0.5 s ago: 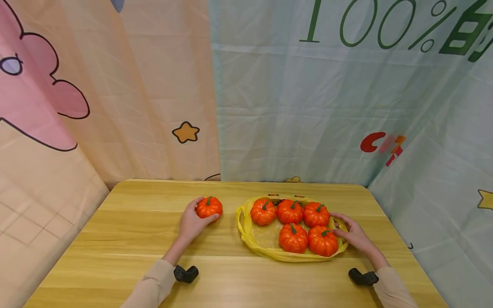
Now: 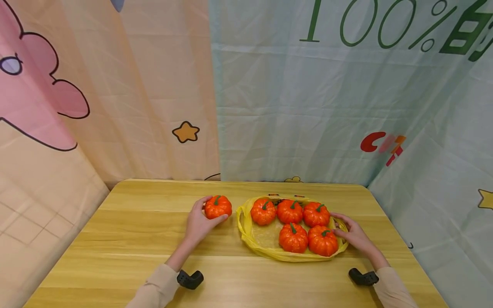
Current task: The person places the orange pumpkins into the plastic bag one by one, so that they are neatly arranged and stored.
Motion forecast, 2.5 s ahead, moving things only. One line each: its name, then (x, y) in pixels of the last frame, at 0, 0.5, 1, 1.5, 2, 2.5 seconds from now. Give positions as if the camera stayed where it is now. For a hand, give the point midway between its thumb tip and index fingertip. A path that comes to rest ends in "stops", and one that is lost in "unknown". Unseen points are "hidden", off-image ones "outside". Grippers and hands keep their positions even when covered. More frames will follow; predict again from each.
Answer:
small orange pumpkin: (218, 207) (234, 208) (255, 217) (264, 225) (264, 230) (265, 234)
left hand: (216, 207) (232, 207) (255, 216) (264, 225) (265, 231) (266, 235)

